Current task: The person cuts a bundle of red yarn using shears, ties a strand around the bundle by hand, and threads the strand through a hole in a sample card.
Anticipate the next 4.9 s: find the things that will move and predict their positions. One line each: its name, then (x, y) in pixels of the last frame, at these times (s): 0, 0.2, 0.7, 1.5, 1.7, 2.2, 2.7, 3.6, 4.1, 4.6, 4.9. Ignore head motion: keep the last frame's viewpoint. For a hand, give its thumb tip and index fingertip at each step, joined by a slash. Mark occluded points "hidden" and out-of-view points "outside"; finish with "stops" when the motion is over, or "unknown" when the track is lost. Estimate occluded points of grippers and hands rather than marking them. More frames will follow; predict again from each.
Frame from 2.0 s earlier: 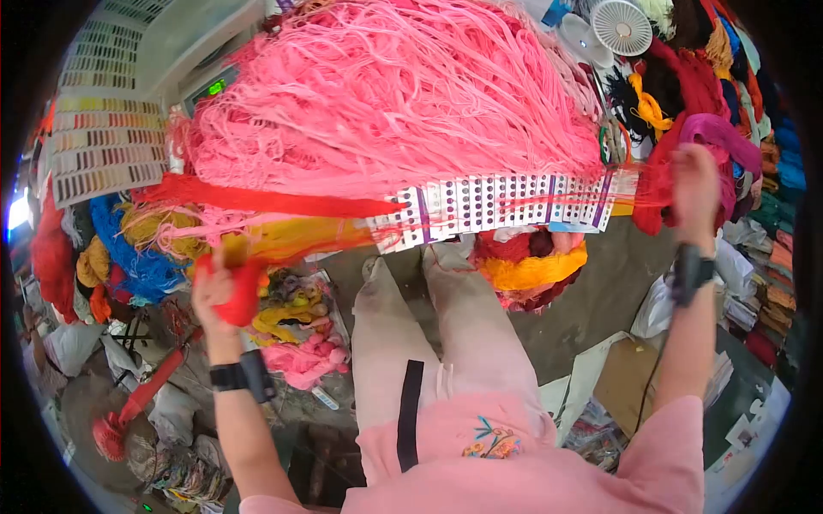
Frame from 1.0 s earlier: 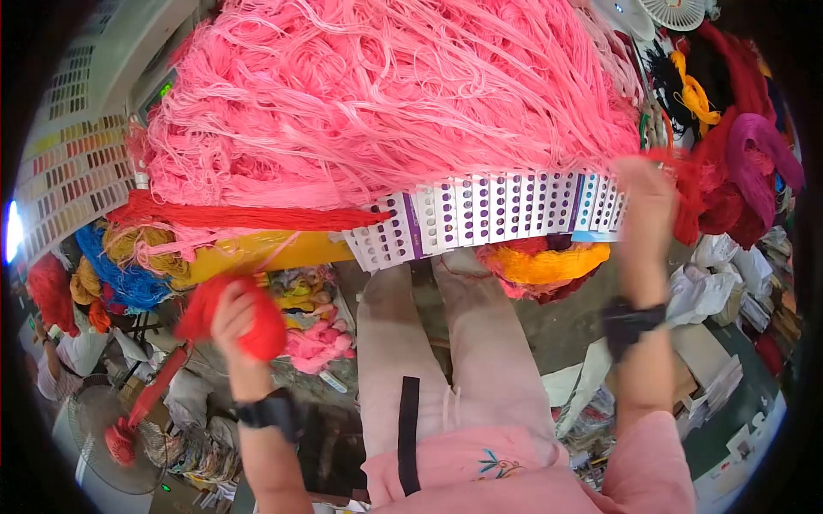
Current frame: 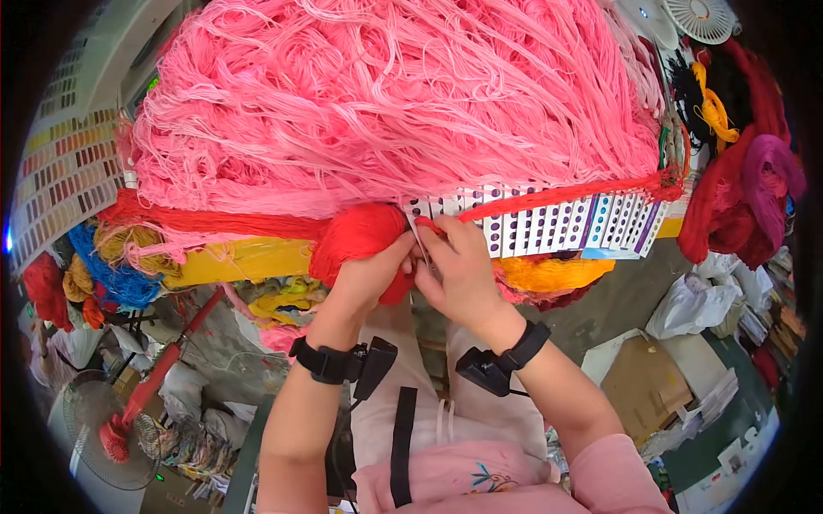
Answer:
red yarn bundle: (360, 242) (359, 241) (348, 271) (159, 291) (170, 370) (194, 491) outside outside outside stops
white perforated sample card: (417, 236) (425, 231) (417, 239) (401, 242) (398, 241) (412, 236) stops
red yarn strand: (553, 197) (552, 195) (545, 203) (250, 226) hidden hidden hidden hidden hidden hidden hidden
left hand: (413, 235)/(415, 244) (403, 236)/(406, 245) (351, 243)/(369, 232) (94, 266)/(101, 260) (116, 362)/(137, 339) (169, 486)/(206, 473) outside outside outside outside outside
right hand: (427, 262)/(429, 227) (434, 257)/(432, 226) (433, 250)/(429, 228) (408, 247)/(417, 216) (404, 259)/(416, 222) (236, 505)/(231, 499) outside outside outside outside outside

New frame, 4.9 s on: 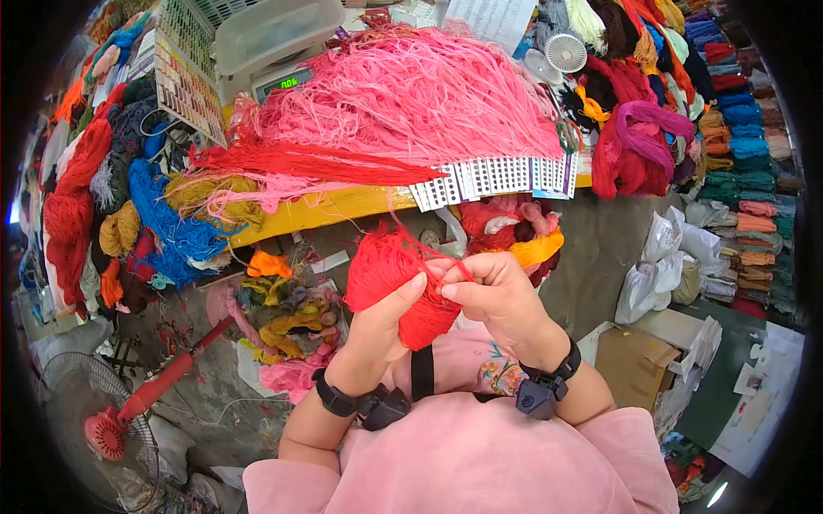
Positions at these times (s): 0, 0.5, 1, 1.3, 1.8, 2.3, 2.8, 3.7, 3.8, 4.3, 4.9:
red yarn bundle: (396, 280) (375, 275) (371, 277) (372, 277) (385, 259) (420, 194) (305, 235) (410, 186) (427, 171) stops
white perforated sample card: (444, 186) (444, 186) (444, 186) (444, 186) (444, 186) (444, 186) (444, 186) (444, 186) (444, 186) (457, 184) (460, 181)
red yarn strand: hidden hidden hidden hidden hidden (504, 196) (581, 161) (577, 122) (541, 131) (521, 149) (517, 151)
left hand: (416, 278)/(436, 265) (405, 278)/(422, 258) (387, 268)/(408, 245) (393, 266)/(406, 246) (407, 251)/(417, 236) (423, 188)/(430, 199) (266, 219)/(277, 209) (410, 174)/(415, 175) (444, 167)/(447, 169) (457, 176)/(457, 181) (450, 169)/(450, 172)
right hand: (447, 286)/(438, 285) (449, 276)/(440, 274) (417, 268)/(405, 258) (424, 263)/(412, 255) (439, 245)/(432, 243) (542, 186)/(544, 192) (638, 122)/(636, 123) (568, 132)/(564, 129) (509, 150)/(507, 147) (469, 183)/(470, 166) (468, 183)/(467, 168)

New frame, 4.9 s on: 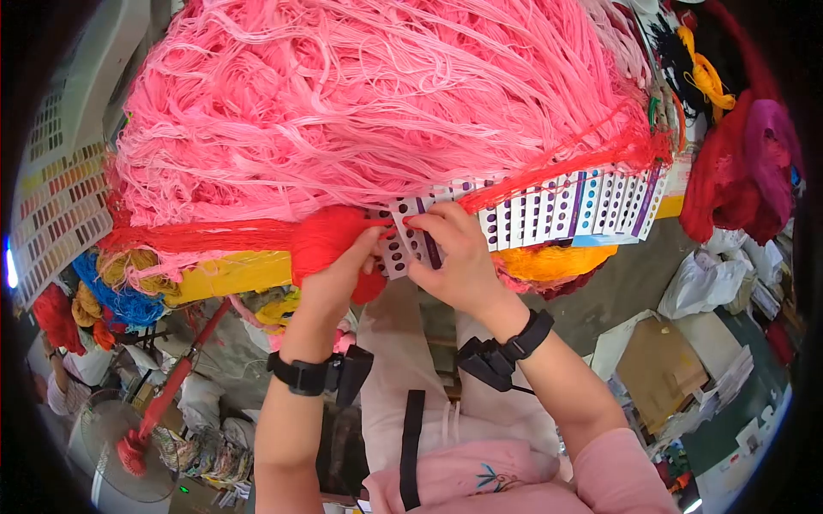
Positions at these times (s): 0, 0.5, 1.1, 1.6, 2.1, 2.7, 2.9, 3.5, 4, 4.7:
red yarn bundle: (334, 247) (331, 251) (164, 362) (216, 489) outside outside outside outside outside outside
white perforated sample card: (414, 234) (413, 239) (389, 239) (403, 234) stops
red yarn strand: (553, 172) (536, 189) (215, 244) hidden hidden hidden hidden hidden hidden hidden
left hand: (372, 235)/(376, 236) (367, 242)/(372, 237) (113, 353)/(125, 336) (194, 490)/(224, 465) outside outside outside outside outside outside
right hand: (417, 257)/(418, 223) (413, 242)/(414, 211) (396, 254)/(402, 214) (248, 503)/(250, 500) outside outside outside outside outside outside

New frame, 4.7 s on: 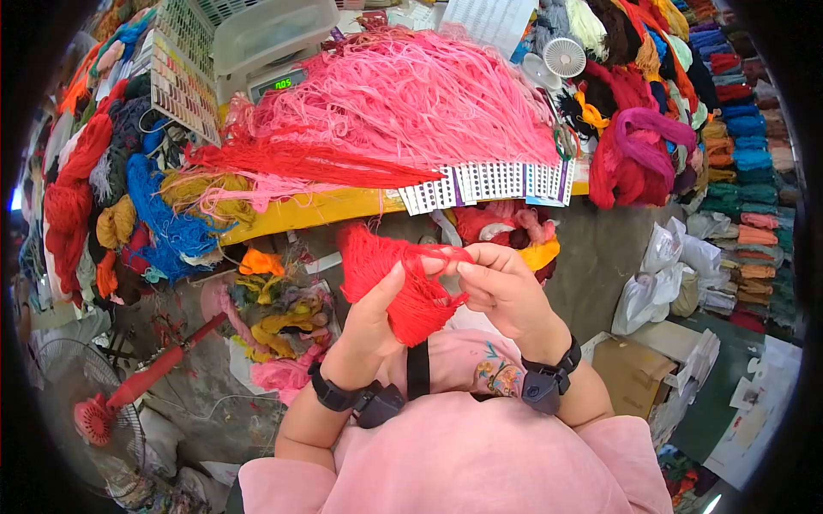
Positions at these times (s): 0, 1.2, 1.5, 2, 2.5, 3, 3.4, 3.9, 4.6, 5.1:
red yarn bundle: (396, 283) (437, 233) (372, 213) (342, 207) (295, 256) (391, 166) (427, 176) (430, 167) (431, 177) (318, 175)
white perforated sample card: (442, 188) (442, 188) (442, 188) (442, 188) (442, 188) (442, 188) (460, 189) (465, 181) (464, 178) (453, 180)
red yarn strand: hidden (497, 264) (541, 160) (550, 170) (593, 172) (562, 117) (526, 146) (522, 149) (518, 155) (366, 159)
left hand: (398, 265)/(434, 260) (476, 241)/(473, 257) (316, 198)/(312, 207) (318, 179)/(333, 172) (237, 255)/(240, 267) (409, 160)/(414, 162) (458, 178)/(457, 182) (452, 169)/(452, 172) (450, 178)/(448, 179) (276, 129)/(285, 128)
right hand: (467, 272)/(454, 265) (510, 268)/(511, 272) (597, 154)/(593, 153) (607, 127)/(603, 125) (654, 161)/(651, 158) (534, 141)/(531, 140) (472, 178)/(475, 167) (470, 183)/(469, 170) (469, 175)/(469, 164) (458, 181)/(461, 166)

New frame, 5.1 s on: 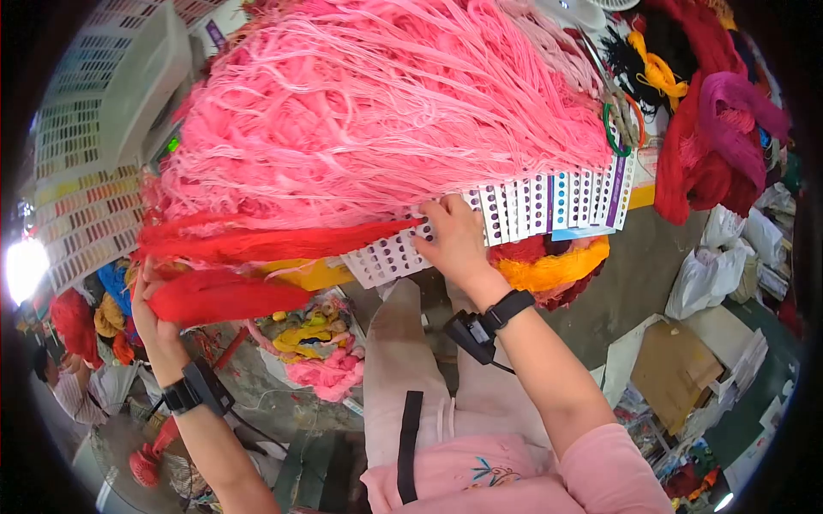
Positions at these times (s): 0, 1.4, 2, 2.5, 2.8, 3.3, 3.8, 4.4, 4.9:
red yarn bundle: (212, 296) outside outside (253, 511) (253, 506) (261, 498) outside (256, 512) (266, 501)
left hand: (142, 273)/(149, 267) outside outside outside (259, 513)/(280, 509) (264, 506)/(291, 499) (235, 511)/(282, 513) outside (274, 503)/(282, 501)
right hand: (422, 239)/(425, 211) outside outside outside outside outside outside outside outside

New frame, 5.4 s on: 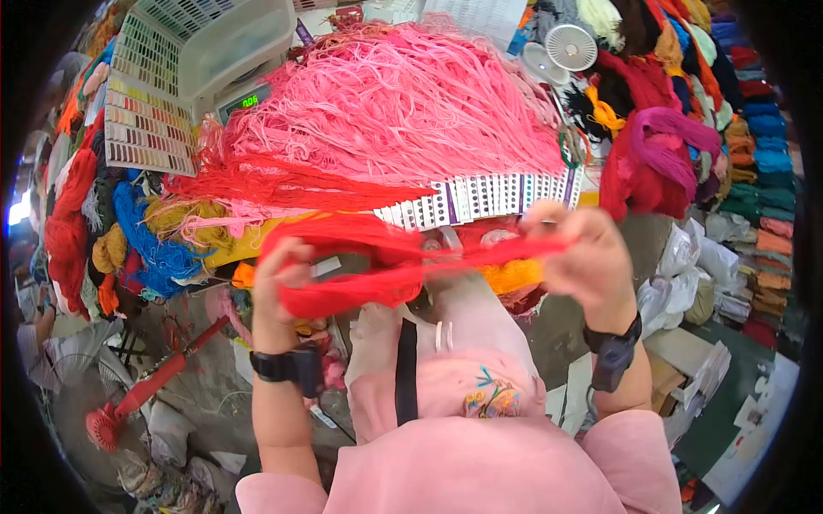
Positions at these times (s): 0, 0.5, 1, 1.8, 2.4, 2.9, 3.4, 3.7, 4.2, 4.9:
red yarn bundle: (334, 270) (256, 261) (418, 198) (418, 190) (418, 193) (275, 205) (340, 248) (357, 254) (357, 285) (300, 359)
white perforated sample card: (437, 206) (437, 206) (452, 197) (450, 202) stops
red yarn strand: (502, 253) (645, 160) (532, 158) (524, 165) (520, 171) (342, 187) hidden hidden hidden hidden
left hand: (288, 247)/(288, 260) (216, 249)/(227, 240) (455, 195)/(452, 198) (439, 187)/(440, 191) (437, 191)/(437, 195) (226, 153)/(237, 150) (289, 231)/(305, 223) (317, 262)/(332, 256) (361, 283)/(398, 261) (323, 364)/(352, 349)
right hand: (570, 244)/(565, 244) (695, 142)/(691, 138) (467, 189)/(470, 183) (462, 202)/(462, 187) (456, 199)/(459, 181) (450, 201)/(452, 181) (503, 184)/(501, 178) (567, 113)/(572, 109) (405, 288)/(402, 288) (353, 371)/(348, 374)

